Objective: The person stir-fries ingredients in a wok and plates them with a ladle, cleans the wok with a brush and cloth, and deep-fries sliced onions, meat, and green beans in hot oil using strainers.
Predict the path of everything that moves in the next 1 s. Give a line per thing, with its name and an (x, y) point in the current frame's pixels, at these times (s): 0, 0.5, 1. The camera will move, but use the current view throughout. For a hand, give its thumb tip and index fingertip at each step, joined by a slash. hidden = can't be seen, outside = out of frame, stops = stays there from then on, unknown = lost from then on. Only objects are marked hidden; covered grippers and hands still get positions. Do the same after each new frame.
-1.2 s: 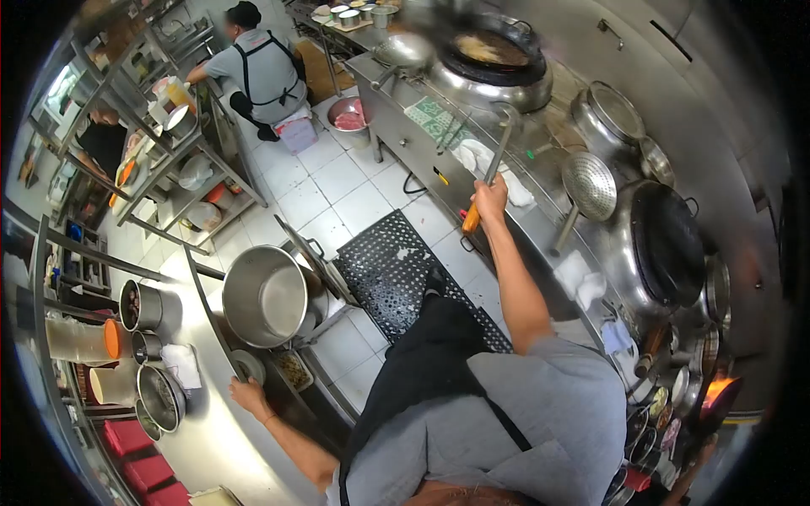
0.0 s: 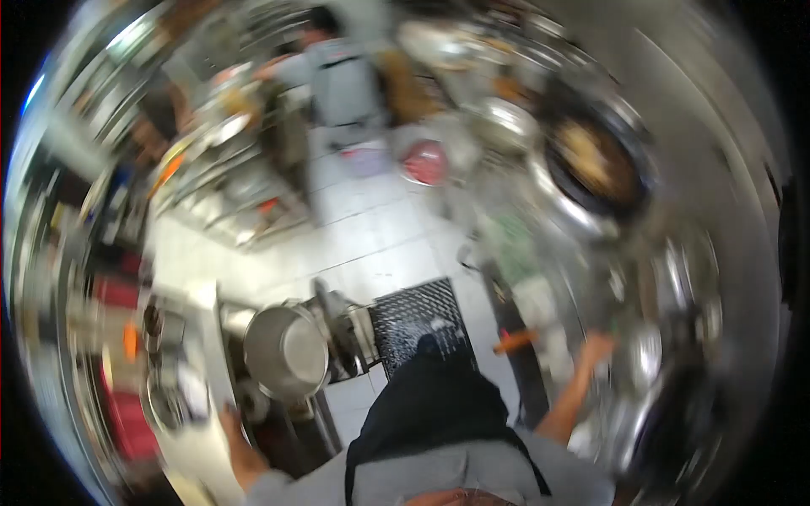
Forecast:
round fine-mesh strainer with handle: (683, 272) (671, 185) (628, 151)
right hand: (595, 334)/(604, 332) (611, 279)/(613, 269) (582, 244)/(584, 236)

